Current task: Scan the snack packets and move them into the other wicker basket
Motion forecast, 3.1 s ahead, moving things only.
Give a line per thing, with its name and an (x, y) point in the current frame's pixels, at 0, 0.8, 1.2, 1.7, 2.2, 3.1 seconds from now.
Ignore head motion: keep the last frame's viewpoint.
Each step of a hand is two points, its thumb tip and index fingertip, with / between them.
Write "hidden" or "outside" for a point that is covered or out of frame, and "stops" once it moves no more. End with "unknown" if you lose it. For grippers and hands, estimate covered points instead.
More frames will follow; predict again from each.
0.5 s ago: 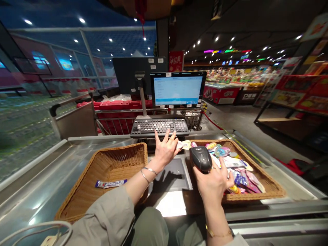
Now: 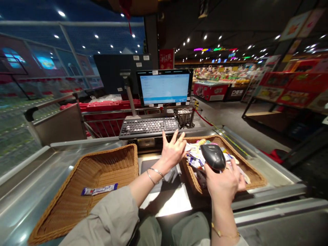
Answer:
black handheld barcode scanner: (213, 157) (246, 165) (240, 163) (201, 156) (163, 161) (150, 164)
white and yellow snack packet: (191, 148) (211, 154) hidden hidden hidden hidden
left hand: (188, 150)/(187, 143) (213, 167)/(210, 158) (210, 167)/(210, 152) (175, 164)/(174, 146) (129, 164)/(130, 153) (111, 191)/(115, 188)
right hand: (206, 161)/(215, 160) (235, 167)/(241, 172) (230, 166)/(235, 169) (195, 161)/(202, 160) (161, 168)/(166, 163) (148, 171)/(152, 168)

